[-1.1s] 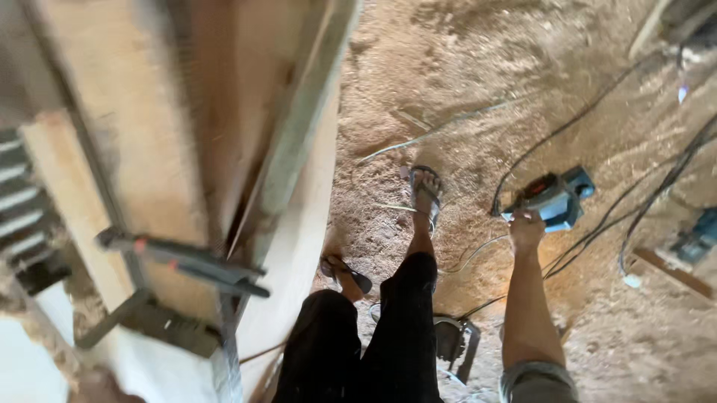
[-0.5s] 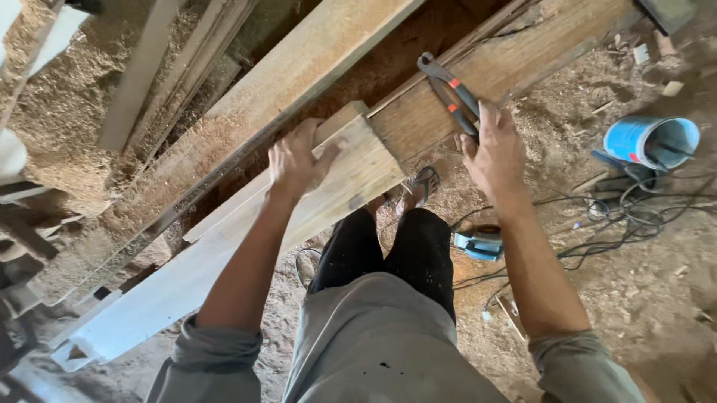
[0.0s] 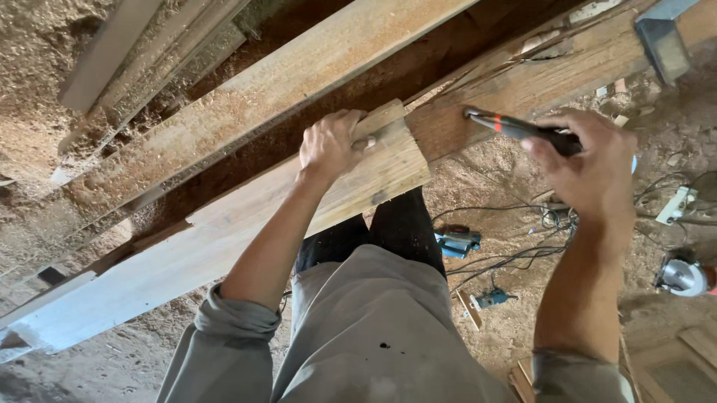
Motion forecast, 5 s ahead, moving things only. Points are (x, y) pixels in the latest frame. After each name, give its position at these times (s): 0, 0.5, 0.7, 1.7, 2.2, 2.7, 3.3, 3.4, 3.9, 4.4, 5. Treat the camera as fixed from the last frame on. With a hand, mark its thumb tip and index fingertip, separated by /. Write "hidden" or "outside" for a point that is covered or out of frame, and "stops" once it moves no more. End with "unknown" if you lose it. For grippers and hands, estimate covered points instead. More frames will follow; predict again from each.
pincers with black and orange handles: (518, 128) (522, 89) (475, 112) (467, 128) (469, 139) (463, 144) (469, 114) (469, 119) (468, 132) (465, 153) (466, 112)
left hand: (369, 139)/(359, 114) (373, 138)/(363, 114) (372, 137)/(361, 113) (396, 156)/(367, 122) (395, 160)/(367, 123) (397, 160)/(367, 124) (398, 159)/(369, 127) (398, 158)/(369, 128) (399, 159)/(370, 128) (400, 160)/(368, 128) (398, 153)/(373, 119)
right hand: (535, 130)/(540, 123) (581, 42)/(573, 41) (536, 81)/(527, 77) (537, 96)/(525, 106) (541, 105)/(529, 119) (545, 113)/(526, 128) (533, 56)/(517, 60) (532, 64)/(516, 65) (532, 91)/(520, 95) (535, 134)/(517, 146) (517, 57)/(517, 50)

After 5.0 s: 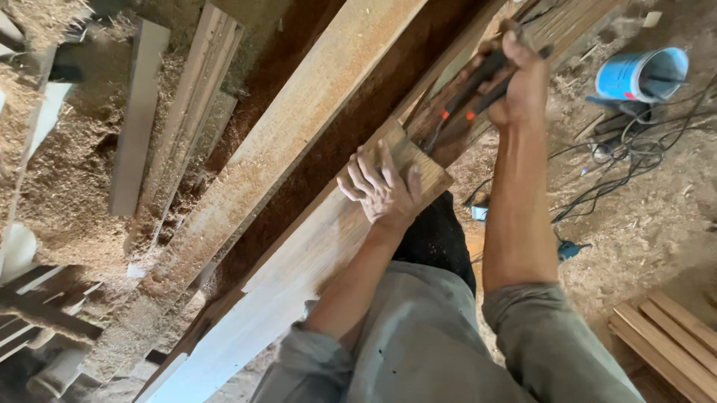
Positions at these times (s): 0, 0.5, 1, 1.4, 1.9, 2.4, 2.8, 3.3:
pincers with black and orange handles: (473, 96) (493, 122) (497, 113) (497, 104) (486, 108) (503, 114) (526, 111) (245, 283)
left hand: (416, 166)/(381, 144) (409, 152)/(374, 100) (407, 145)/(397, 120) (411, 144)/(392, 118) (420, 154)/(409, 115) (412, 158)/(409, 114) (338, 229)/(313, 215) outside
right hand: (509, 35)/(507, 25) (547, 94)/(553, 63) (547, 80)/(546, 69) (559, 43)/(532, 67) (530, 63)/(522, 61) (540, 95)/(558, 86) (585, 95)/(586, 42) (188, 279)/(171, 267)

